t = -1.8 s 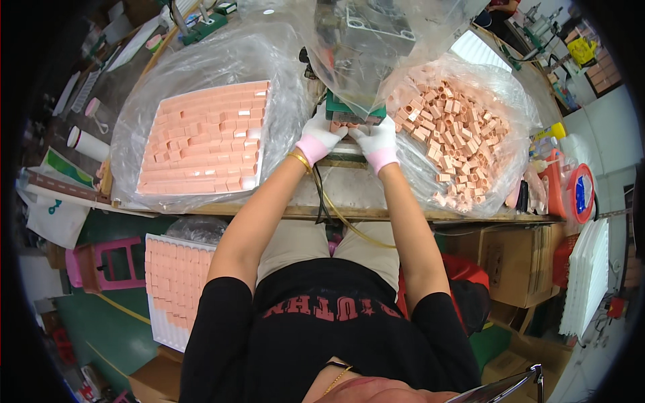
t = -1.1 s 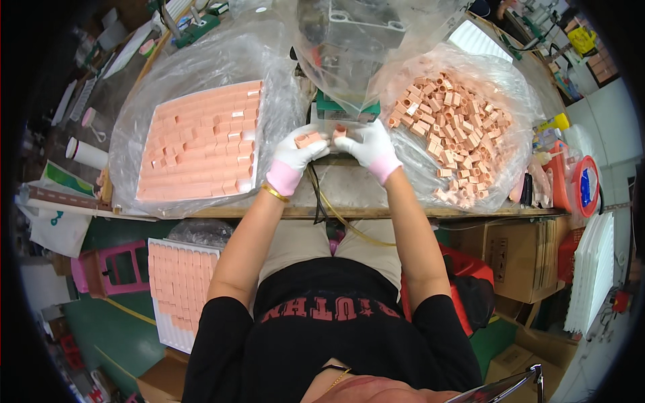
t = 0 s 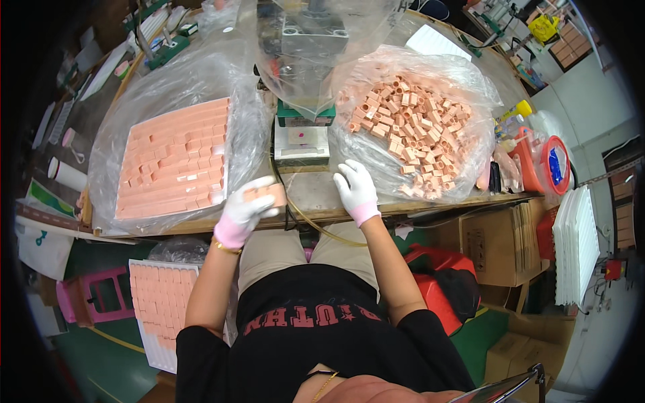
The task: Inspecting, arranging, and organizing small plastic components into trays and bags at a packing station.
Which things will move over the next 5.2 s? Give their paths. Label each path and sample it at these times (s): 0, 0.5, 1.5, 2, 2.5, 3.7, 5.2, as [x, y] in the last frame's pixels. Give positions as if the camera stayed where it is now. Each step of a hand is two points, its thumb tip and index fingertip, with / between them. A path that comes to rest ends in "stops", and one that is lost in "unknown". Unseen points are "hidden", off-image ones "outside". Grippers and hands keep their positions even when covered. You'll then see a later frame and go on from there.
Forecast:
row of pink plastic tubes: [266, 194] [197, 230] [166, 352] [173, 350] hidden hidden hidden
pink plastic tube insert: hidden hidden hidden hidden hidden [396, 142] [335, 150]
left hand: [268, 198]/[270, 180] [198, 231]/[196, 211] [165, 351]/[158, 346] [181, 351]/[163, 346] [157, 349]/[154, 351] [171, 154]/[179, 142] [325, 176]/[322, 161]
right hand: [335, 177]/[340, 167] [337, 177]/[342, 169] [346, 166]/[349, 160] [347, 170]/[349, 164] [335, 179]/[337, 172] [400, 135]/[403, 133] [338, 158]/[337, 136]

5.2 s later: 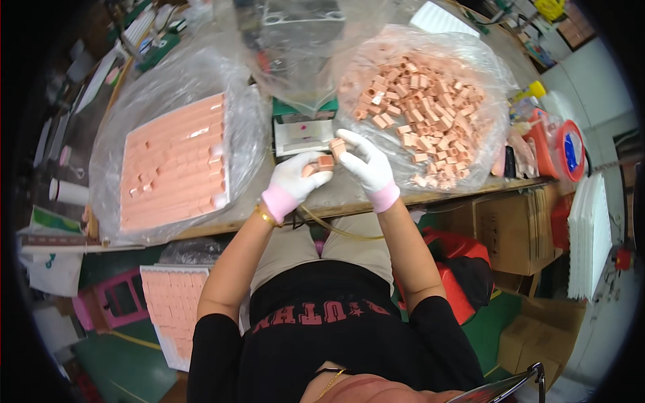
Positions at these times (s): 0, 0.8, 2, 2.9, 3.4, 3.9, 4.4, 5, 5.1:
pink square plastic shells: [321, 164] [305, 182] [291, 188] [304, 196] [302, 194] [314, 131] [304, 128] stops
pink plastic tube insert: [338, 147] [322, 173] hidden hidden hidden hidden hidden hidden hidden
left hand: [328, 176]/[325, 159] [321, 188]/[322, 173] [292, 185]/[297, 169] [307, 205]/[307, 183] [308, 203]/[307, 175] [299, 185]/[285, 155] [208, 209]/[206, 201] [205, 212]/[203, 199] [204, 208]/[202, 194]
right hand: [341, 157]/[339, 131] [326, 185]/[325, 163] [386, 122]/[389, 115] [337, 196]/[320, 188] [319, 199]/[305, 182] [314, 139]/[322, 129] [371, 126]/[377, 114] [381, 129]/[379, 117] [377, 127]/[372, 114]

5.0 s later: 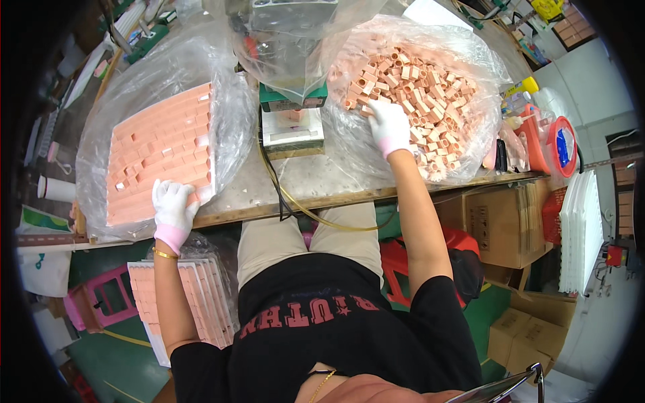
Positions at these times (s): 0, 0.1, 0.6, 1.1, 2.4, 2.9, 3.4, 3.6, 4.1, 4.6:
pink square plastic shells: [192, 198] [187, 191] [289, 160] [292, 159] [290, 151] [303, 153] [317, 117] [315, 119] [311, 125] [307, 130]
pink plastic tube insert: hidden [362, 106] [304, 150] [298, 155] hidden hidden hidden hidden hidden hidden
pink plastic tube insert: hidden hidden hidden hidden [348, 134] [314, 147] [320, 114] [306, 116] [302, 112] [309, 128]
left hand: [192, 202]/[190, 189] [191, 198]/[189, 183] [291, 167]/[284, 149] [292, 169]/[287, 138] [275, 157]/[285, 139] [291, 159]/[308, 144] [279, 132]/[268, 114] [274, 121]/[262, 97] [274, 116]/[265, 95] [281, 132]/[268, 119]
right hand: [373, 116]/[370, 105] [368, 115]/[363, 102] [310, 155]/[307, 136] [297, 172]/[296, 149] [349, 137]/[350, 120] [314, 158]/[315, 136] [316, 128]/[323, 117] [302, 122]/[305, 112] [297, 119]/[299, 107] [303, 142]/[307, 125]

